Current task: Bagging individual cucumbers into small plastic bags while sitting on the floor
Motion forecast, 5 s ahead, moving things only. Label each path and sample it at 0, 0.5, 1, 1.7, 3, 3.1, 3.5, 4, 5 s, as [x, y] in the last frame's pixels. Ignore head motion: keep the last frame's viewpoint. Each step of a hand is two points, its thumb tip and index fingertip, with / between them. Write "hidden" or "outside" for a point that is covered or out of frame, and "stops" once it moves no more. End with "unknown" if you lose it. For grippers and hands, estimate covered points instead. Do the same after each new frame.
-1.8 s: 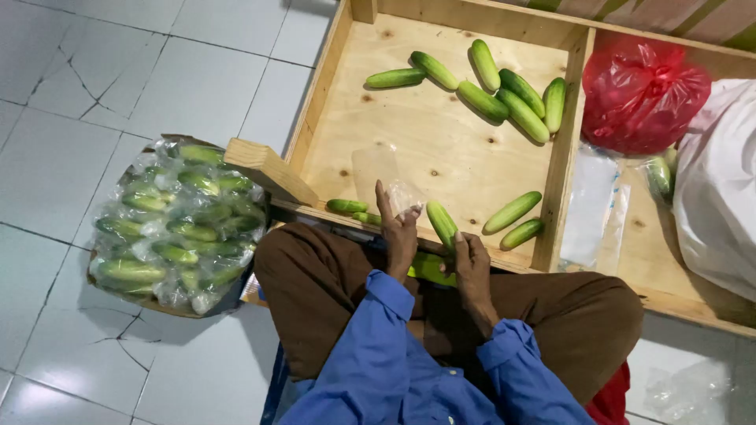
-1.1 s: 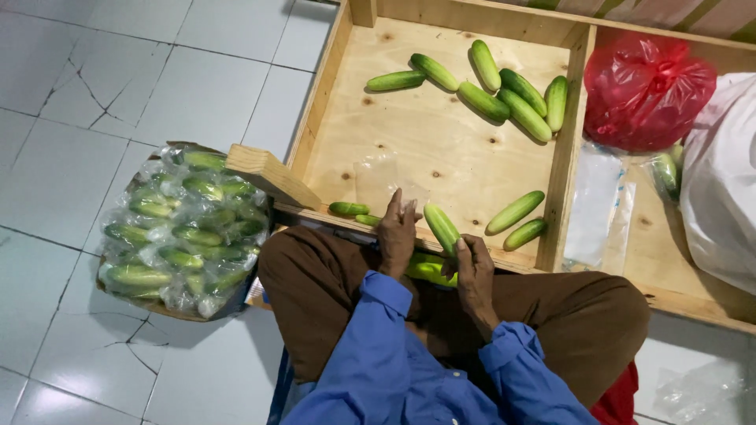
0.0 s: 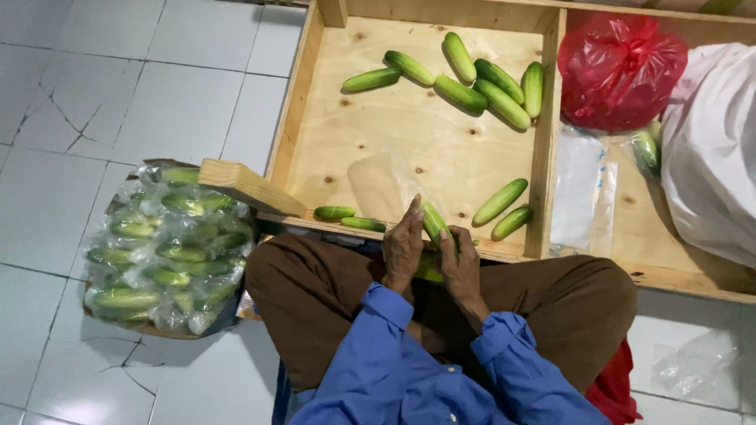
light green cucumber: [435, 224] [442, 223] [442, 223] [447, 234] [435, 229] [437, 232] [436, 235] [430, 235] [431, 243]
small clear plastic bag: [384, 187] [424, 201] [431, 211] [451, 227] [439, 226] [440, 228] [438, 230] [431, 231] [436, 238]
left hand: [419, 216]/[418, 197] [427, 228]/[432, 217] [424, 224]/[429, 225] [440, 221]/[444, 213] [426, 216]/[436, 221] [424, 217]/[433, 222] [438, 217]/[432, 223] [431, 210]/[423, 218] [429, 234]/[432, 227]
right hand: [444, 232]/[445, 231] [453, 226]/[447, 224] [458, 230]/[458, 224] [482, 218]/[479, 220] [459, 217]/[459, 209] [459, 216]/[463, 205] [455, 219]/[454, 215] [443, 228]/[450, 222] [453, 234]/[461, 226]

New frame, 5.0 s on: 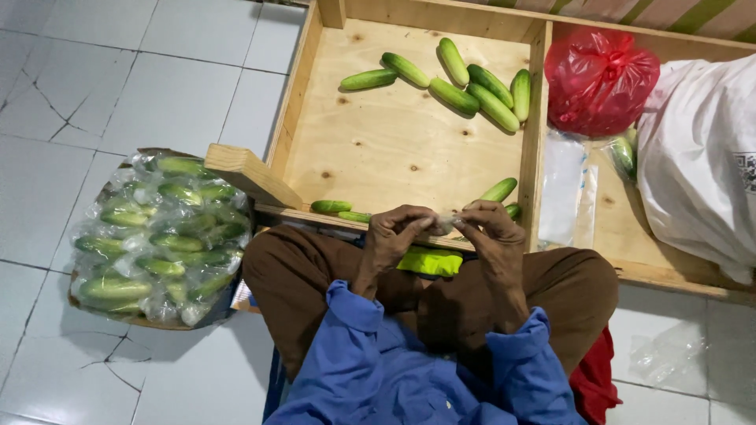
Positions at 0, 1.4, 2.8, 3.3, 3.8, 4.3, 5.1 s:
light green cucumber: [435, 229] [435, 232] [434, 229] [437, 230] [433, 232] [424, 236] [412, 197]
small clear plastic bag: [439, 224] [439, 228] [437, 225] [440, 226] [436, 228] [424, 232] [409, 198]
left hand: [433, 220]/[435, 214] [441, 215]/[437, 213] [441, 220]/[445, 212] [442, 220]/[445, 215] [438, 223]/[438, 217] [428, 220]/[427, 231] [414, 222]/[422, 221]
right hand: [456, 221]/[464, 213] [443, 227]/[445, 220] [441, 216]/[447, 210] [444, 219]/[449, 209] [438, 221]/[442, 213] [434, 249]/[431, 245] [424, 250]/[419, 233]

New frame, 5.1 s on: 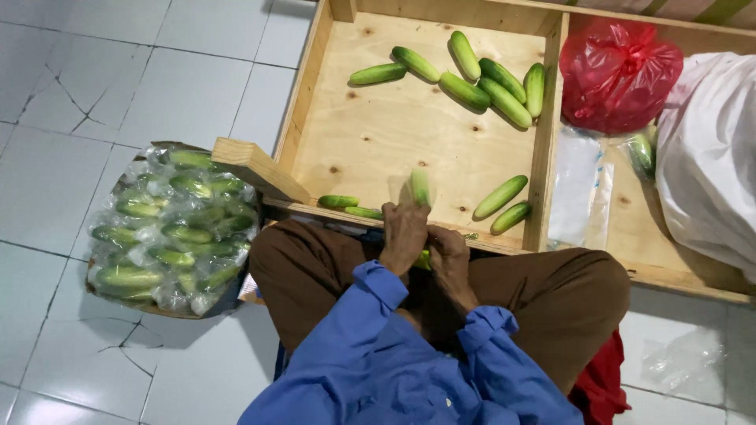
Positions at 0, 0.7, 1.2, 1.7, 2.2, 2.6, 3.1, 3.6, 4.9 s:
light green cucumber: [419, 191] [415, 224] hidden hidden hidden hidden hidden hidden hidden
small clear plastic bag: [416, 192] [414, 215] [413, 215] [411, 213] [408, 211] [415, 213] [412, 211] [411, 213] [425, 216]
left hand: [421, 217]/[429, 216] [410, 216]/[412, 206] [412, 215]/[414, 209] [409, 214]/[405, 210] [411, 211]/[410, 209] [421, 213]/[418, 207] [412, 209]/[412, 210] [415, 220]/[412, 202] [417, 216]/[418, 212]
right hand: [430, 246]/[426, 228] [425, 225]/[419, 213] [420, 211]/[420, 207] [415, 214]/[415, 207] [410, 218]/[411, 208] [418, 211]/[415, 212] [417, 218]/[417, 202] [420, 220]/[412, 210] [453, 242]/[448, 228]

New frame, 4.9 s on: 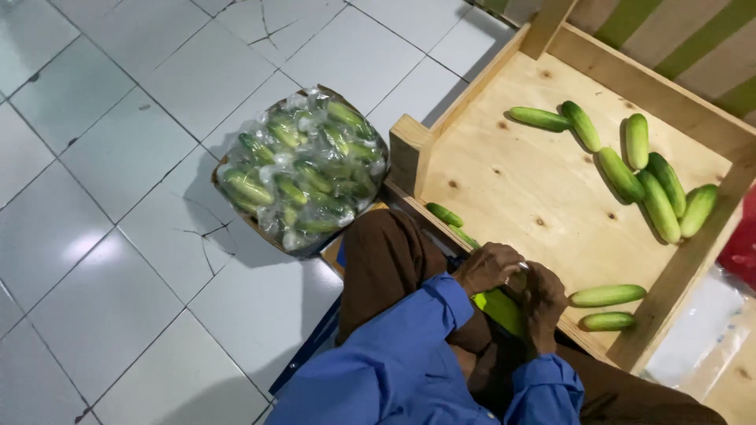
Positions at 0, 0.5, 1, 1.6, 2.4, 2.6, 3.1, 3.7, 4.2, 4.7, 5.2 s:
light green cucumber: hidden hidden [456, 251] [349, 180] [323, 145] stops
small clear plastic bag: [521, 268] [528, 275] [459, 253] [349, 179] [323, 145] stops
left hand: [522, 266]/[525, 263] [524, 269]/[529, 256] [433, 238]/[442, 238] [303, 158]/[303, 157] [290, 130]/[293, 130] [287, 126]/[294, 130] [291, 139]/[296, 134] [296, 141]/[302, 138] [392, 214]/[401, 207] [489, 255]/[496, 253] [493, 254]/[501, 249]
right hand: [530, 306]/[533, 290] [540, 268]/[538, 262] [461, 266]/[472, 229] [360, 189]/[368, 187] [324, 152]/[345, 134] [328, 152]/[342, 141] [324, 154]/[338, 145] [340, 157]/[350, 142] [401, 219]/[402, 206] [473, 262]/[483, 250] [520, 291]/[522, 268]

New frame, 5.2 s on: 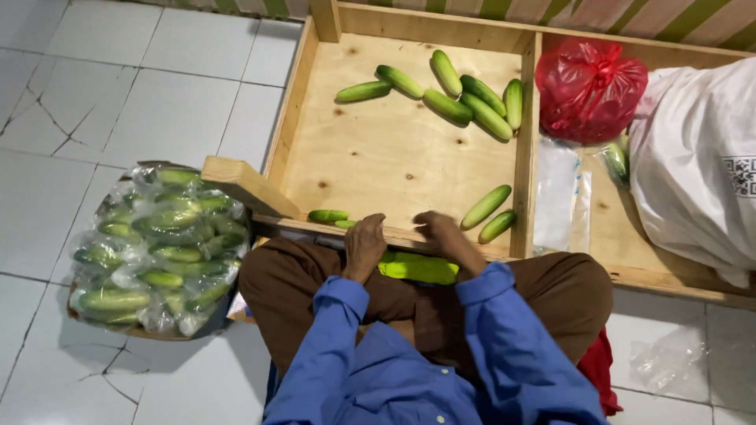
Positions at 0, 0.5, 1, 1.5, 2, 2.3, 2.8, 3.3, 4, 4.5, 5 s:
small slim cucumber: [347, 224] [347, 223] [345, 223] [372, 216] [405, 209] [409, 205] [393, 205] [381, 229] [411, 261] [420, 268] [423, 256]
neon yellow cloth: [419, 268] [419, 268] [419, 268] [419, 268] [419, 268] [419, 268] [404, 265] [417, 254] [414, 226] [417, 217] [423, 226]
left hand: [380, 226]/[385, 218] [385, 230]/[389, 231] [381, 229]/[383, 230] [395, 217]/[397, 216] [404, 192]/[402, 191] [414, 205]/[409, 194] [387, 198]/[385, 186] [378, 212]/[382, 204] [407, 241]/[414, 221] [419, 237]/[424, 226] [421, 233]/[433, 218]
right hand: [422, 242]/[414, 223] [414, 230]/[414, 240] [408, 233]/[404, 232] [406, 231]/[403, 226] [402, 230]/[400, 225] [407, 228]/[407, 216] [422, 273]/[419, 265] [431, 269]/[432, 249] [427, 256]/[429, 234] [435, 244]/[430, 225] [438, 255]/[436, 234]

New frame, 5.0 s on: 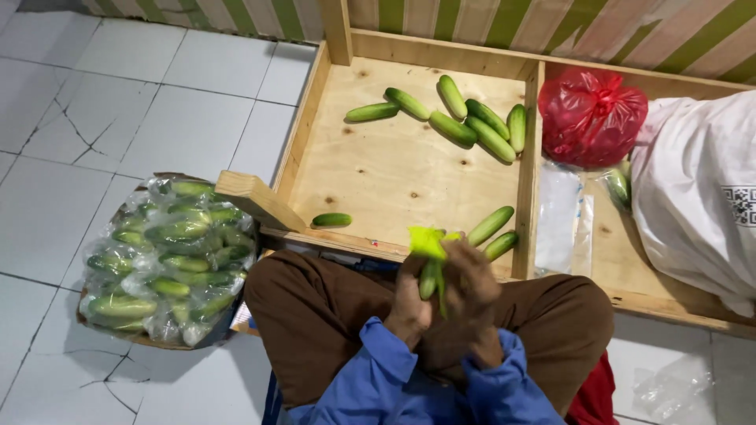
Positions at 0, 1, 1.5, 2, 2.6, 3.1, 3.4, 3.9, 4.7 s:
small slim cucumber: [429, 275] [437, 254] [436, 282] [397, 251] [431, 249] [541, 231] [554, 242] [549, 239] [548, 239]
neon yellow cloth: [429, 246] [428, 267] [442, 242] [422, 268] [430, 280] stops
left hand: [427, 252]/[439, 238] [431, 240]/[452, 238] [433, 254]/[443, 253] [388, 233]/[405, 229] [428, 225]/[438, 228] [557, 232]/[545, 225] [565, 248]/[554, 238] [559, 245]/[547, 232] [556, 244]/[544, 235]
right hand: [443, 275]/[441, 255] [436, 301]/[438, 278] [450, 263]/[453, 249] [433, 293]/[432, 274] [460, 271]/[458, 263] [569, 237]/[578, 224] [548, 263]/[565, 230] [565, 246]/[564, 237] [580, 254]/[584, 255]

